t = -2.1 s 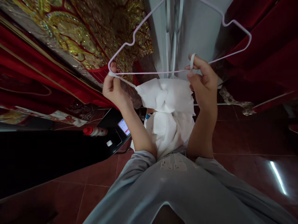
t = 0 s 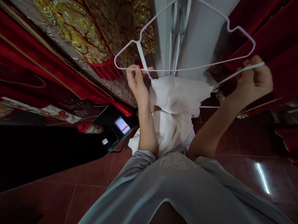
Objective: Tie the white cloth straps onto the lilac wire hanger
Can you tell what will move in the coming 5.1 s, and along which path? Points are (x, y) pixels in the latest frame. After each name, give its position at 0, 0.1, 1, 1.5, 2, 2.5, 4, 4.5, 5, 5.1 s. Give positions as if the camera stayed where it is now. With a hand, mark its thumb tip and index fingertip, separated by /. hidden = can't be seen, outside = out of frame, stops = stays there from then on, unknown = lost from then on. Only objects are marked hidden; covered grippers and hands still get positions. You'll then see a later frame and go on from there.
lilac wire hanger: (185, 35) (185, 36) (184, 38) (188, 41) (186, 43) (190, 40) (179, 38) (178, 39) (181, 40) (182, 41)
left hand: (134, 62)/(139, 70) (134, 62)/(139, 70) (135, 62)/(139, 71) (140, 71)/(143, 73) (134, 62)/(148, 76) (109, 37)/(143, 25) (151, 66)/(154, 72) (149, 68)/(154, 72) (150, 67)/(154, 72) (151, 67)/(155, 72)

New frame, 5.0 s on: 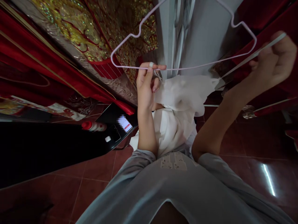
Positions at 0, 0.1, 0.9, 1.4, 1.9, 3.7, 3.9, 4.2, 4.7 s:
lilac wire hanger: (183, 34) (185, 35) (203, 37) (204, 31) (207, 36) (189, 36) (190, 36) (191, 39) (195, 41)
left hand: (150, 65)/(154, 70) (152, 65)/(156, 70) (115, 75)/(117, 77) (140, 70)/(132, 57) (150, 45)/(146, 49) (127, 58)/(136, 69) (128, 58)/(137, 69) (127, 60)/(137, 70) (136, 66)/(146, 75)
right hand: (207, 45)/(222, 14) (203, 54)/(222, 23) (201, 66)/(209, 49) (200, 64)/(206, 48) (197, 67)/(203, 51) unknown

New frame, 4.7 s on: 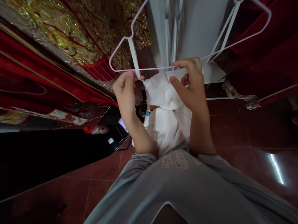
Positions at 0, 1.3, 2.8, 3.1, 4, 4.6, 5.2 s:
lilac wire hanger: (187, 33) (180, 32) (173, 25) (172, 27) (179, 29) (184, 27) (184, 32)
left hand: (129, 66)/(140, 75) (133, 72)/(131, 63) (146, 64)/(147, 70) (145, 66)/(147, 70) (110, 75)/(94, 73) (121, 44)/(93, 16) (130, 67)/(108, 27)
right hand: (170, 80)/(171, 67) (170, 82)/(170, 68) (195, 11)/outside (174, 60)/(182, 18) (185, 72)/(191, 49) (186, 73)/(191, 51) (180, 73)/(180, 60)

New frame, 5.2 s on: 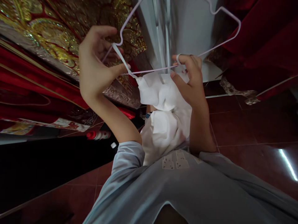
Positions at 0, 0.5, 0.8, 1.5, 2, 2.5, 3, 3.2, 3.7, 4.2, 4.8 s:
lilac wire hanger: (172, 36) (173, 36) (172, 37) (167, 33) (167, 34) (168, 36) (169, 38) (170, 37) (166, 35) (166, 35) (158, 37)
white cloth garment with straps: (164, 110) (165, 109) (165, 109) (171, 106) (170, 105) (168, 107) (165, 108) (165, 108) (165, 107) (163, 108) (167, 107)
left hand: (125, 73)/(102, 38) (121, 57)/(111, 39) (121, 70)/(123, 67) (134, 64)/(128, 64) (132, 64)/(127, 65) (133, 68)/(130, 66) (132, 76)/(139, 81) (132, 78)/(139, 79) (76, 54)/(95, 27) (93, 83)/(99, 74) (130, 68)/(142, 74)
right hand: (172, 75)/(171, 63) (170, 78)/(167, 66) (170, 77)/(168, 67) (240, 39)/(258, 17) (212, 31)/(219, 10) (177, 74)/(174, 61) (166, 83)/(165, 68) (167, 82)/(166, 67) (165, 87)/(162, 68) (168, 83)/(165, 67) (205, 67)/(210, 54)

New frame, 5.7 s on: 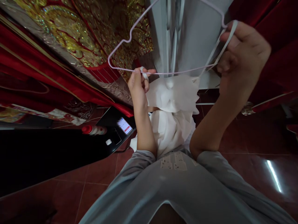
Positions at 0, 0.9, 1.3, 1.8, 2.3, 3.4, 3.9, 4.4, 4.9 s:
lilac wire hanger: (178, 37) (184, 37) (174, 39) (178, 39) (183, 38) (190, 38) (185, 38) (184, 34) (183, 34)
left hand: (133, 65)/(145, 72) (139, 67)/(152, 71) (141, 70)/(150, 71) (122, 79)/(121, 72) (120, 66)/(112, 58) (120, 64)/(125, 67) (133, 70)/(137, 73) stops
right hand: (231, 44)/(231, 27) (219, 76)/(224, 46) (172, 82)/(174, 63) (172, 80)/(173, 69) (175, 74)/(174, 70) (179, 68)/(177, 74) (169, 73)/(169, 66) unknown

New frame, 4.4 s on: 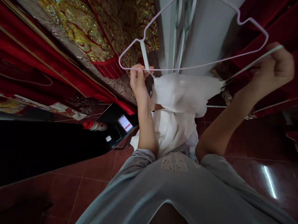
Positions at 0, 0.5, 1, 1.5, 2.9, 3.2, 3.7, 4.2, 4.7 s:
lilac wire hanger: (193, 35) (192, 34) (194, 36) (192, 36) (193, 41) (193, 41) (185, 39) stops
left hand: (138, 66)/(143, 71) (137, 67)/(143, 70) (141, 66)/(144, 71) (140, 65)/(144, 71) (121, 41)/(149, 44) (104, 42)/(126, 33) (136, 64)/(140, 63) (144, 66)/(150, 70) (142, 67)/(148, 71)

